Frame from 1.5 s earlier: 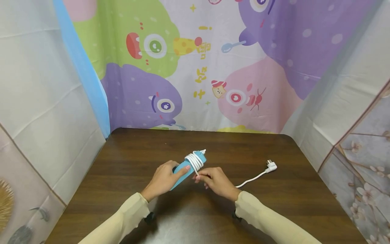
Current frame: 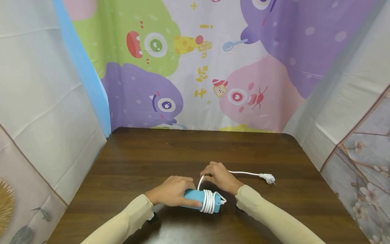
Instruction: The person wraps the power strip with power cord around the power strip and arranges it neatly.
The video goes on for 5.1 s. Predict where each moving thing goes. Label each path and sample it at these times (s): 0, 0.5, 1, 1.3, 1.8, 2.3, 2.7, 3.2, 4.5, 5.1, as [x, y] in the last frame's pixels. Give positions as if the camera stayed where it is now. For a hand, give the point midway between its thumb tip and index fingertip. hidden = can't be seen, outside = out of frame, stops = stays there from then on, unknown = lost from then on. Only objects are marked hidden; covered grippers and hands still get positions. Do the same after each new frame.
blue power strip with white cord: [199, 201] [197, 194] [195, 184] [195, 182] [191, 175] [190, 171] [187, 167] [189, 169] [198, 185] [198, 198]
left hand: [195, 197] [193, 192] [192, 183] [192, 180] [188, 175] [184, 173] [183, 168] [187, 164] [196, 181] [196, 193]

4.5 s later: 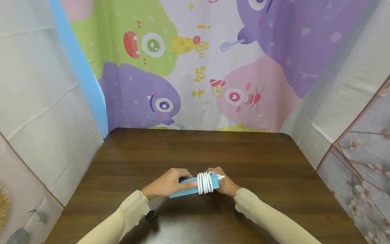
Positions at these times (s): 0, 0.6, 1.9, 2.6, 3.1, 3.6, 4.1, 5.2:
blue power strip with white cord: [196, 185] [196, 197] [194, 185] [187, 170] [188, 168] [189, 168] [194, 167] [199, 177]
left hand: [194, 181] [194, 193] [192, 181] [182, 171] [182, 166] [184, 164] [190, 168] [193, 175]

